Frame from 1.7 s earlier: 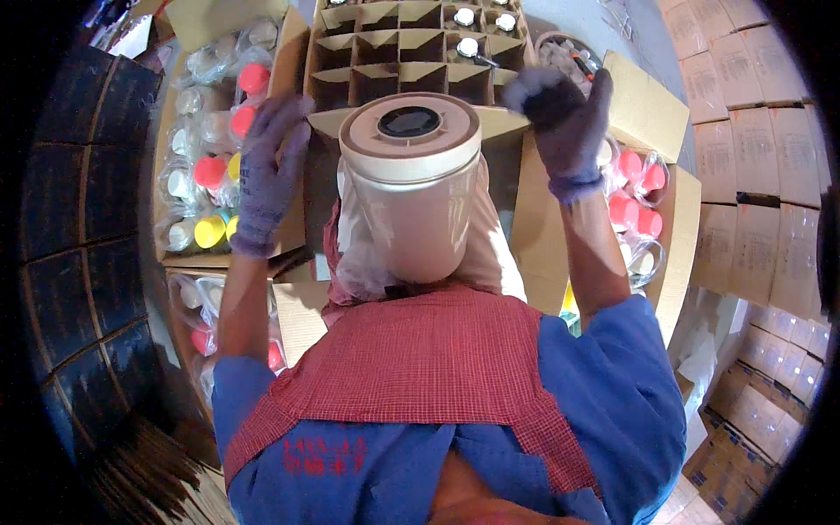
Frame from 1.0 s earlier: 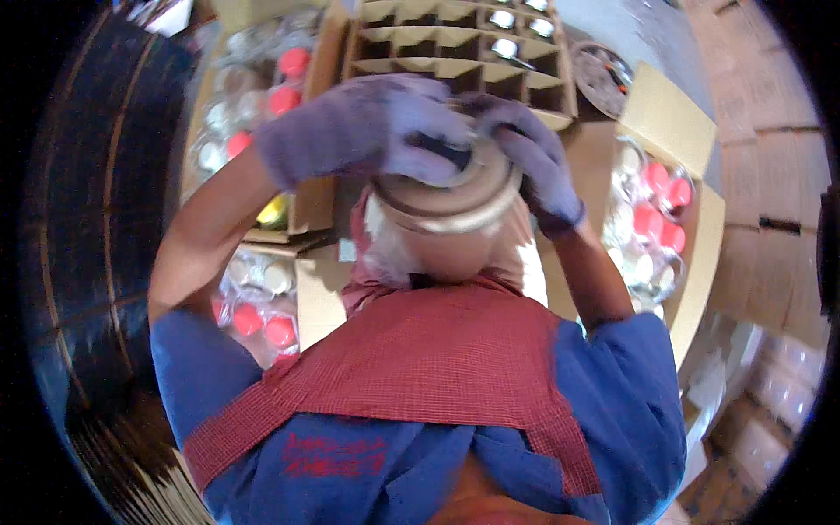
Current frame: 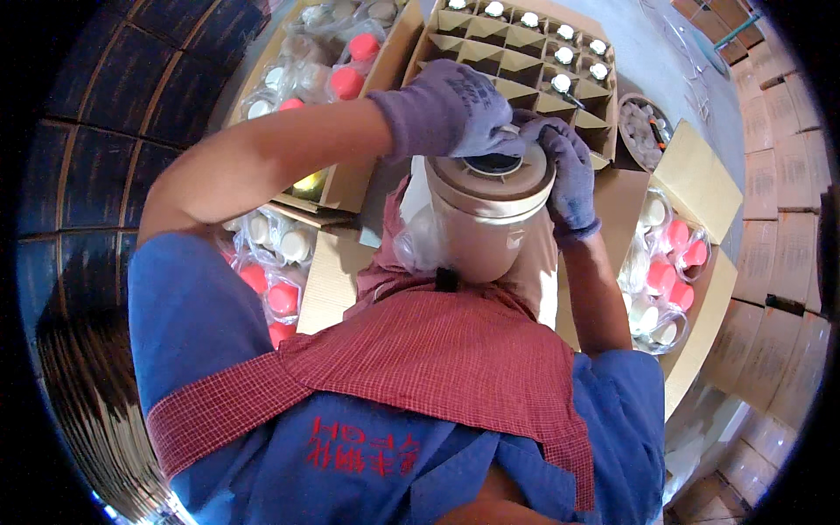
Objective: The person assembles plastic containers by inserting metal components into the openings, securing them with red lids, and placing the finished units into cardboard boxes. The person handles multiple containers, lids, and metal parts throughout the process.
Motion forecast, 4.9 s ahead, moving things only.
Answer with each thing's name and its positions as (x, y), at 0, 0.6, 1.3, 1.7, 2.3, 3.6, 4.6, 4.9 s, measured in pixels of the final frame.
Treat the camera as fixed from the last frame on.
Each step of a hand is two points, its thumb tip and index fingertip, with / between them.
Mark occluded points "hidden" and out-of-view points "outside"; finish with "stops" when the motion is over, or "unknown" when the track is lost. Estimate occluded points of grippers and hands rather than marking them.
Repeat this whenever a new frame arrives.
beige plastic thermos: (486, 210) (486, 197) (440, 201) (433, 212) (492, 207) (534, 234) (521, 223) (521, 223)
black round screw plug: (492, 159) hidden hidden hidden (521, 147) (582, 198) (549, 190) (549, 190)
clear plastic bag: (415, 244) (415, 244) (415, 244) (415, 244) (415, 244) (424, 257) (556, 62) (531, 90)
left hand: (512, 158)/(490, 131) (442, 132)/(459, 109) (413, 115)/(429, 107) (408, 101)/(435, 101) (480, 147)/(501, 141) (463, 191)/(481, 148) (523, 26)/(523, 38) (517, 76)/(519, 76)
right hand: (550, 141)/(530, 133) (558, 156)/(553, 138) (492, 122)/(491, 133) (497, 132)/(491, 154) (584, 181)/(556, 151) (587, 188)/(577, 162) (649, 58)/(617, 33) (611, 106)/(602, 110)

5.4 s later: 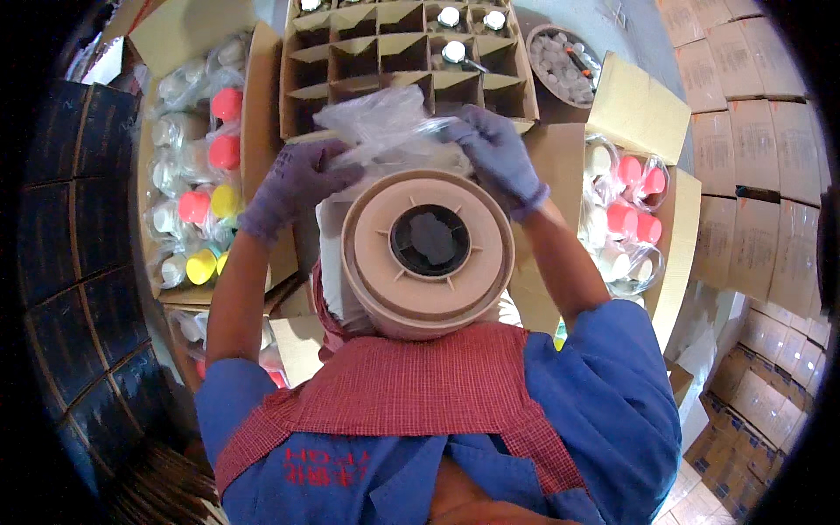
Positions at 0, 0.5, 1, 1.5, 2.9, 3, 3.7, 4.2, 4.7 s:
beige plastic thermos: (428, 256) (413, 259) (386, 233) (612, 288) (626, 228) stops
black round screw plug: (429, 240) (411, 227) hidden hidden hidden hidden hidden hidden hidden
clear plastic bag: (387, 131) (389, 211) (416, 220) (610, 286) (624, 233) stops
pink plastic thermos shell: (621, 219) (621, 219) (621, 219) (621, 219) (444, 249) (426, 274) (441, 341) (401, 272) (437, 194)
red ring-shaped lid: hidden hidden hidden hidden (470, 170) (422, 203) (451, 278) (396, 193) (441, 162)
clear plastic bag: (630, 236) (630, 236) (630, 236) hidden (441, 226) (412, 264) (457, 51) (339, 296) (342, 259)
left hand: (338, 166)/(342, 150) (315, 322)/(308, 274) (385, 278)/(378, 242) (626, 207)/(633, 195) (359, 285)/(366, 273) (339, 273)/(334, 241) outside (346, 290)/(325, 234) (463, 231)/(462, 140)
right hand: (451, 129)/(450, 135) (515, 261)/(492, 255) (481, 334)/(496, 275) (604, 319)/(619, 308) (489, 218)/(497, 166) (435, 272)/(466, 213) (589, 217)/(596, 149) (439, 158)/(424, 167) (504, 118)/(474, 108)

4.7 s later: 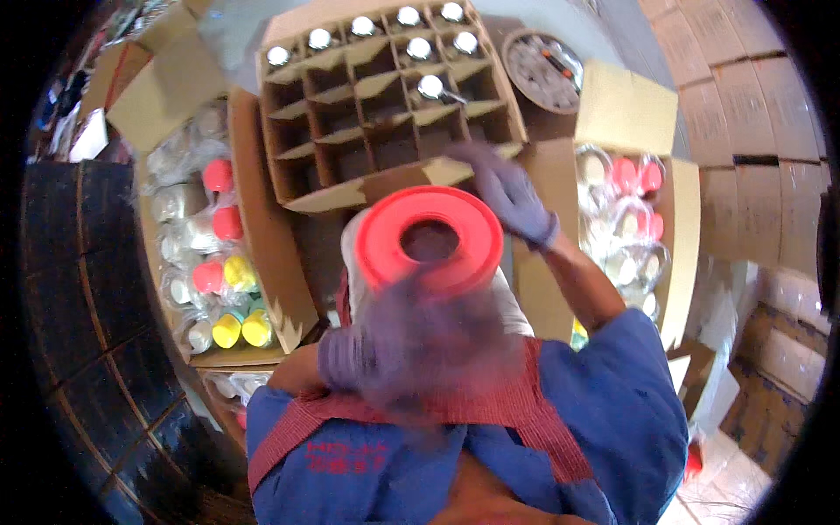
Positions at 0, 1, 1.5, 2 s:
pink plastic thermos shell: (430, 273) (416, 237) (414, 172) (414, 172)
red ring-shaped lid: (429, 240) (414, 211) (440, 135) (411, 114)
clear plastic bag: (354, 341) (349, 255) hidden hidden
left hand: (459, 303)/(446, 213) (365, 144)/(354, 85) (377, 71)/(375, 31) (293, 67)/(280, 56)
right hand: (485, 176)/(454, 165) (447, 193)/(410, 168) (421, 43)/(382, 61) (445, 87)/(438, 96)

